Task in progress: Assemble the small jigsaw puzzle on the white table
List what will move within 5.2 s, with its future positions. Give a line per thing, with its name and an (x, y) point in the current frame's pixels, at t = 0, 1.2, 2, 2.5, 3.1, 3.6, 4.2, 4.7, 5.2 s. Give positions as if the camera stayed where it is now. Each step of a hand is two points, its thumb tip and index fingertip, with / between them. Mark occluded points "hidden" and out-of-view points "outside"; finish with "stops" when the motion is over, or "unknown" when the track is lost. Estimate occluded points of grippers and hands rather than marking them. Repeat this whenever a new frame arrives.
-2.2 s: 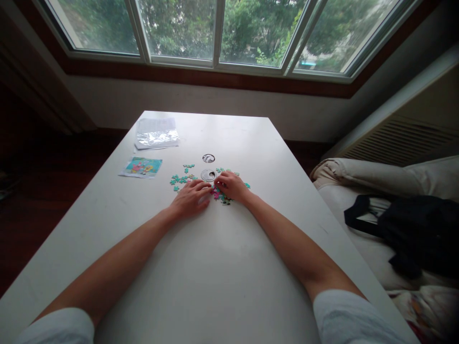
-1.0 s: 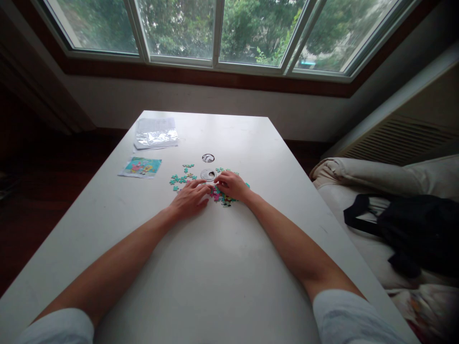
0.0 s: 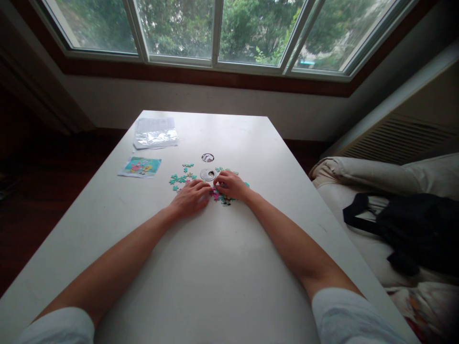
left hand: (207, 200)/(214, 191) (208, 201)/(214, 190) (180, 176)/(186, 172) (194, 182)/(194, 172) (195, 184)/(194, 173) (201, 181)/(198, 166) (199, 180)/(201, 166) (199, 183)/(203, 171) (198, 183)/(202, 174)
right hand: (217, 187)/(215, 186) (217, 187)/(215, 186) (225, 176)/(222, 177) (236, 168)/(232, 169) (229, 172)/(230, 168) (228, 184)/(228, 172) (222, 181)/(217, 172) (227, 179)/(222, 174) (225, 182)/(222, 180)

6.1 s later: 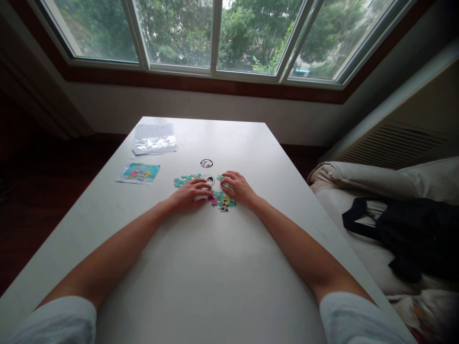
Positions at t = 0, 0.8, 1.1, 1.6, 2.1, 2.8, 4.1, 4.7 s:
partly assembled cartoon jigsaw section: (222, 201) (217, 203) (214, 202) (215, 202) (214, 202) (214, 199) stops
small teal jigsaw piece: hidden (235, 179) (232, 180) (230, 180) (231, 181) (231, 181) (215, 195) (210, 199)
left hand: (206, 199)/(215, 197) (205, 198)/(207, 201) (203, 196)/(204, 199) (203, 192)/(207, 196) (204, 197)/(207, 196) (203, 194)/(207, 192) stops
right hand: (223, 188)/(221, 186) (238, 176)/(235, 176) (229, 181)/(229, 180) (229, 181)/(227, 179) (230, 182)/(228, 181) (229, 183)/(228, 180) (219, 196)/(215, 197) (216, 201)/(210, 204)

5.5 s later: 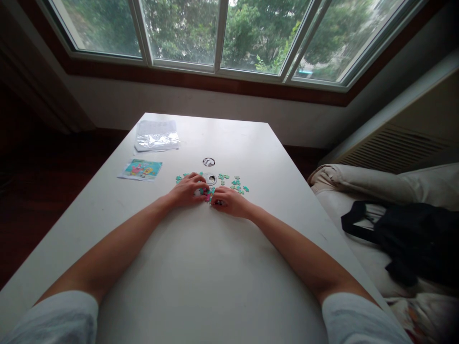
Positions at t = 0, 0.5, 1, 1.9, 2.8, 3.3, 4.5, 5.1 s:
right hand: (215, 205)/(214, 207) (214, 206)/(211, 202) (215, 204)/(212, 203) (215, 205)/(211, 203) (238, 189)/(241, 188) stops

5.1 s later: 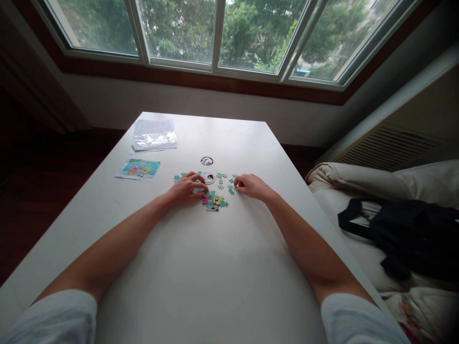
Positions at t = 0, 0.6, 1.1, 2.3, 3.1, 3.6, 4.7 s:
left hand: (204, 194)/(209, 192) (204, 195)/(209, 192) (206, 199)/(211, 195) (203, 187)/(206, 186) (190, 177)/(194, 175) stops
right hand: (238, 190)/(236, 188) (239, 190)/(238, 188) (222, 189)/(219, 188) (220, 186)/(217, 188) (227, 181)/(224, 178) stops

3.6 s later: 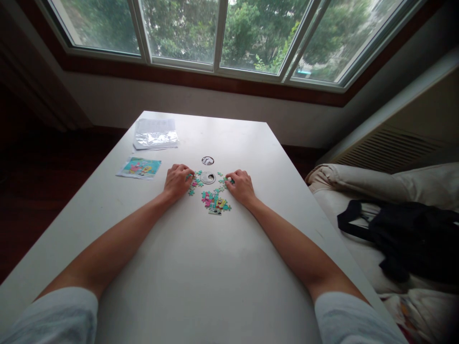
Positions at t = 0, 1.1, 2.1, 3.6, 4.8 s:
small teal jigsaw piece: (229, 180) (229, 179) (229, 179) (213, 192) (227, 177)
left hand: (192, 177)/(195, 176) (193, 177)/(196, 176) (190, 176)/(195, 176) (205, 196)/(208, 198) (205, 187)/(205, 190)
right hand: (227, 181)/(226, 178) (228, 182)/(226, 179) (227, 181)/(228, 180) (215, 192)/(214, 192) (228, 177)/(227, 179)

